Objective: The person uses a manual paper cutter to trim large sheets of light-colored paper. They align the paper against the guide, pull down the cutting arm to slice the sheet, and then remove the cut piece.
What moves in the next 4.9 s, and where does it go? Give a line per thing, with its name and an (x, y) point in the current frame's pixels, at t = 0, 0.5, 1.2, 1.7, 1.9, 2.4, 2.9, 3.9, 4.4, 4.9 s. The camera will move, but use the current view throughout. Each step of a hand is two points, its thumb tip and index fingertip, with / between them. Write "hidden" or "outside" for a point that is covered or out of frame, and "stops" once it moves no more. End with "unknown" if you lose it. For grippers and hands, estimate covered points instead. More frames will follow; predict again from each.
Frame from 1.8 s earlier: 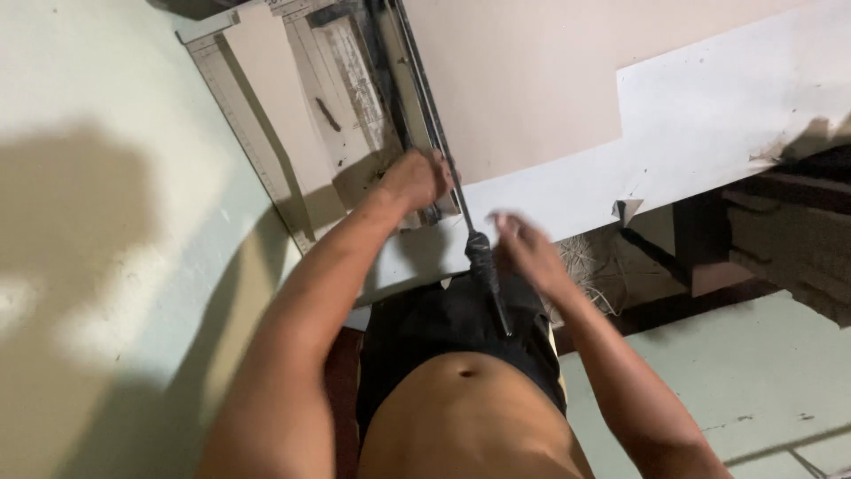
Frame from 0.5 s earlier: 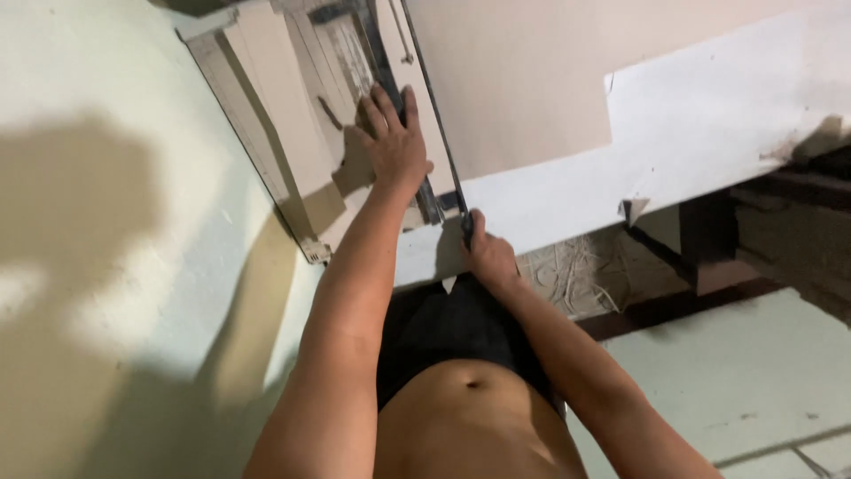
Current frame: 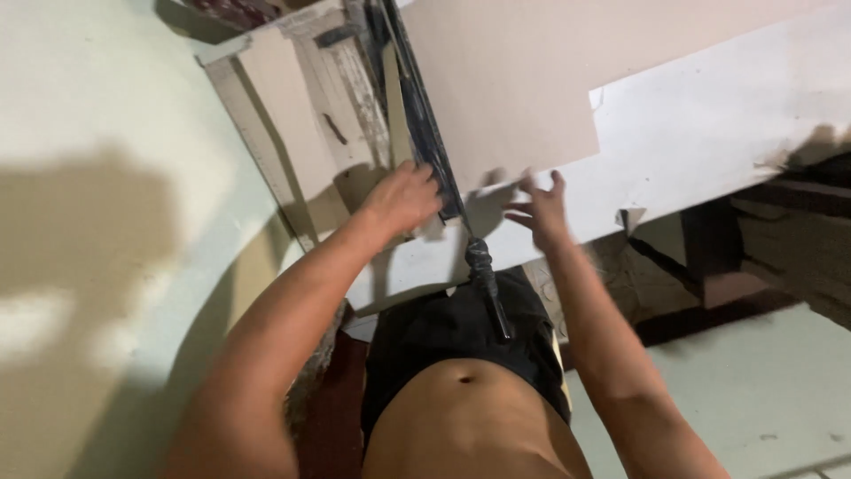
paper cutter blade arm with black handle: (456, 186) (456, 186) (445, 166) (450, 184) (455, 192) (456, 183) stops
beige paper sheet: (503, 93) (486, 93) (491, 96) (491, 96) (491, 96) (491, 96) (496, 97) (475, 98) (472, 104) (483, 114)
stack of beige paper strips: (293, 130) (293, 130) (293, 130) (293, 130) (293, 130) (293, 130) (304, 146) (296, 134) stops
beige paper strip: hidden hidden (409, 101) (417, 107) (419, 107) (309, 151) hidden hidden hidden hidden
left hand: (424, 200)/(422, 209) (376, 198)/(395, 166) (432, 181)/(411, 112) (431, 184)/(410, 119) (435, 180)/(441, 156) (380, 209)/(376, 189) (314, 142)/(265, 100) (431, 182)/(411, 111) (429, 181)/(410, 114) (417, 181)/(412, 114)
right hand: (528, 174)/(541, 179) (507, 180)/(504, 185) (463, 260)/(476, 226) (463, 277)/(481, 233) (478, 287)/(490, 234) (519, 198)/(523, 182) (567, 162)/(576, 136) (539, 159)/(549, 128) (454, 297)/(483, 229) (467, 278)/(481, 234)

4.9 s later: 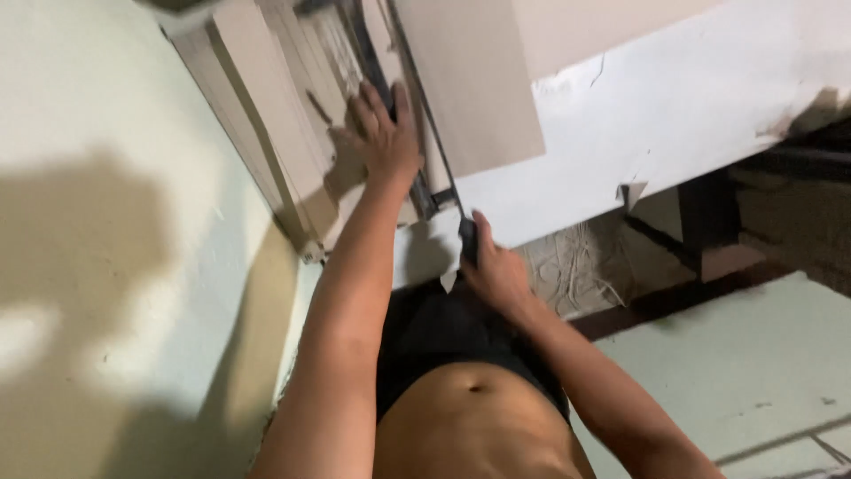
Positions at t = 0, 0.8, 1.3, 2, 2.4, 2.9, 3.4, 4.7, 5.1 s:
beige paper sheet: (472, 77) (471, 101) (448, 69) (460, 64) (462, 74) (429, 68) (430, 65) (455, 80) (415, 76)
beige paper strip: hidden hidden hidden (406, 77) (308, 113) (305, 93) (305, 93) hidden hidden
left hand: (404, 154)/(395, 80) (356, 163)/(356, 153) (423, 160)/(396, 87) (438, 146)/(446, 135) (341, 185)/(345, 197) (425, 146)/(400, 86) (423, 150)/(391, 81) (355, 167)/(370, 148) (422, 147)/(399, 77)
right hand: (462, 255)/(475, 208) (543, 162)/(544, 135) (509, 150)/(522, 119) (470, 245)/(481, 203) (531, 137)/(525, 109) (499, 137)/(490, 111) (461, 265)/(483, 204) (497, 143)/(501, 121) (462, 140)/(461, 111)

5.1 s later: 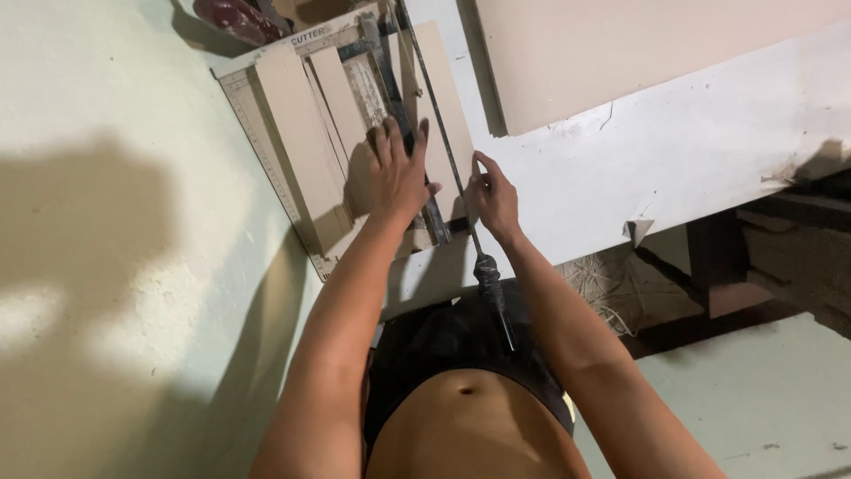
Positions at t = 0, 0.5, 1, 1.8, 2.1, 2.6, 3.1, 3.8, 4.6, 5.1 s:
paper cutter blade arm with black handle: (463, 196) (458, 180) (453, 175) (461, 191) (461, 191) (461, 191) (461, 191) (455, 177) (462, 190) (462, 190)
beige paper sheet: (436, 122) (434, 118) (453, 115) (453, 115) (446, 111) (447, 143) (425, 123) (430, 124) (388, 187) hidden
stack of beige paper strips: (303, 144) (303, 144) (303, 144) (303, 144) (303, 144) (308, 151) (304, 149) (304, 149) (304, 149) (284, 164)
beige paper strip: hidden hidden (421, 121) (384, 170) (325, 154) hidden hidden hidden hidden hidden
left hand: (438, 186)/(422, 125) (436, 187)/(415, 128) (439, 189)/(419, 120) (430, 235)/(426, 247) (336, 210)/(337, 216) (333, 175)/(278, 142) (441, 185)/(419, 126) (440, 191)/(420, 121) (414, 242)/(422, 232) (259, 147)/(249, 133)
right hand: (476, 180)/(476, 154) (467, 281)/(492, 231) (470, 266)/(482, 238) (487, 181)/(495, 176) (472, 171)/(489, 158) (473, 203)/(471, 178) (463, 173)/(453, 174) (483, 275)/(491, 233) (557, 299)/(564, 267) (604, 280)/(611, 261)

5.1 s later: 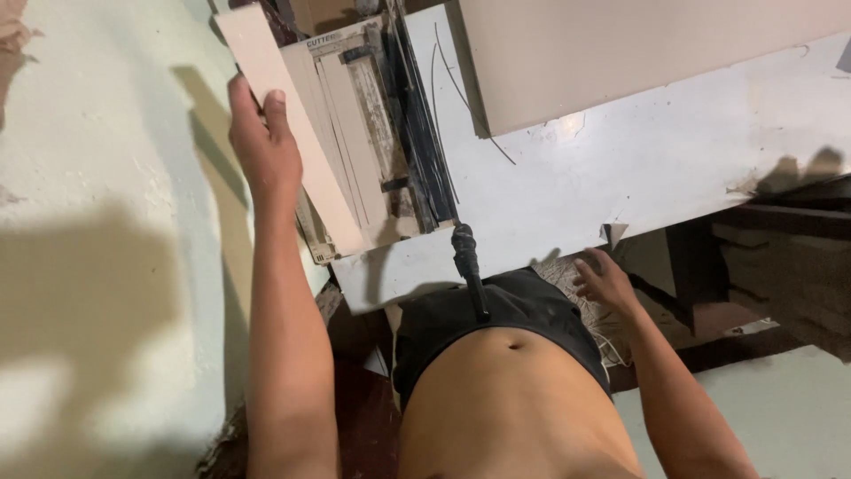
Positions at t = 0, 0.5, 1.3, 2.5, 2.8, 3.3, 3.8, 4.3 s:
large beige paper sheet: (625, 51) (625, 51) (601, 41) (609, 94) (568, 89) (554, 81) (548, 94) (547, 100)
stack of beige paper strips: (293, 133) (309, 124) stops
left hand: (273, 92)/(266, 82) (342, 145)/(281, 130) (519, 103)/(479, 84) (389, 156)/(390, 151) (401, 181)/(394, 158) (427, 166)/(407, 107) (428, 172)/(405, 103) (428, 174)/(408, 107)
right hand: (575, 261)/(584, 249) (577, 258)/(588, 253) (542, 123)/(546, 118) (541, 196)/(550, 205) (485, 191)/(488, 203) (476, 176)/(473, 190) (477, 174)/(468, 192) (443, 269)/(471, 219)

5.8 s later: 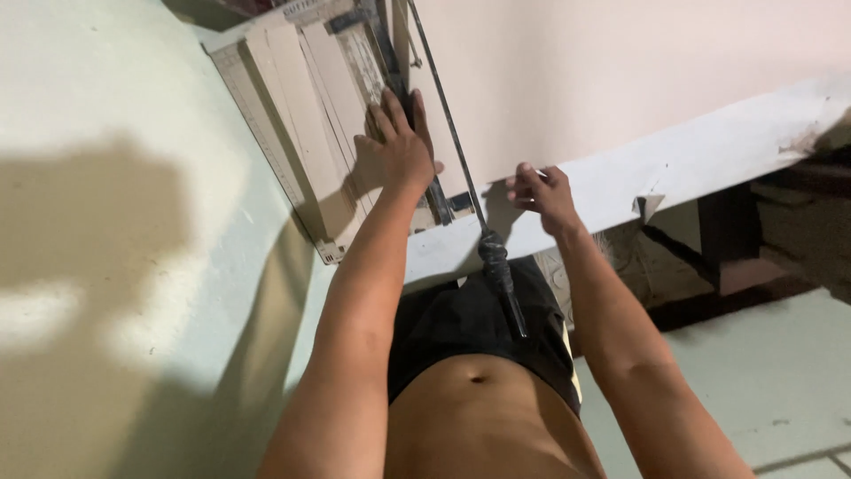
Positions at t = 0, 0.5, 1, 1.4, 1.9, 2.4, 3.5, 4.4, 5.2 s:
paper cutter blade arm with black handle: (468, 177) (463, 162) (469, 171) (469, 171) (469, 171) (469, 171) (464, 158) (469, 170) (469, 170)
large beige paper sheet: (605, 73) (619, 69) (619, 69) (619, 69) (615, 55) (613, 53) (635, 55) (635, 55) (620, 64)
beige paper strip: hidden (426, 93) (419, 107) (338, 120) hidden hidden hidden hidden hidden
beige paper strip: hidden hidden hidden hidden hidden hidden (429, 86) (322, 115) hidden
left hand: (442, 169)/(409, 96) (441, 166)/(415, 92) (451, 193)/(450, 188) (354, 174)/(360, 140) (368, 135)/(322, 91) (439, 166)/(417, 103) (440, 167)/(418, 102) (360, 199)/(361, 208) (454, 164)/(419, 93)
right hand: (520, 164)/(517, 182) (474, 247)/(487, 215) (516, 228)/(512, 208) (553, 162)/(574, 163) (548, 168)/(553, 165) (502, 205)/(522, 178) (485, 269)/(497, 221) (560, 163)/(583, 165) (538, 165)/(537, 164)

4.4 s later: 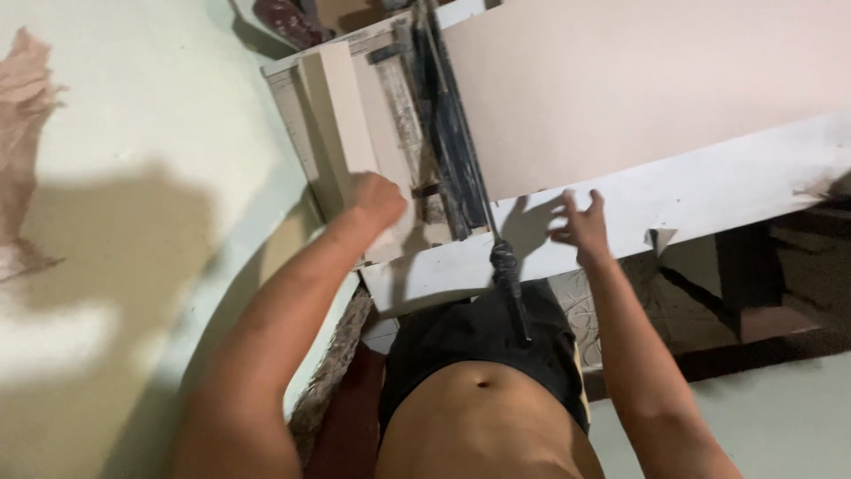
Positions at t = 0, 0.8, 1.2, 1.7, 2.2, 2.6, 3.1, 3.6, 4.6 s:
large beige paper sheet: (632, 82) (618, 99) (610, 106) (609, 102) (637, 97) (620, 100) (607, 104) (614, 101) (618, 99)
left hand: (381, 210)/(381, 218) (469, 183)/(442, 118) (457, 188)/(444, 121) (455, 184)/(453, 142) (380, 205)/(381, 212) (457, 186)/(446, 130) (461, 192)/(444, 120) (475, 186)/(470, 174) (430, 153)/(409, 117)
right hand: (566, 186)/(589, 193) (547, 189)/(547, 190) (486, 259)/(512, 214) (491, 286)/(519, 235) (578, 172)/(584, 185) (545, 193)/(544, 191) (482, 268)/(510, 229) (507, 267)/(517, 240) (549, 191)/(551, 196)

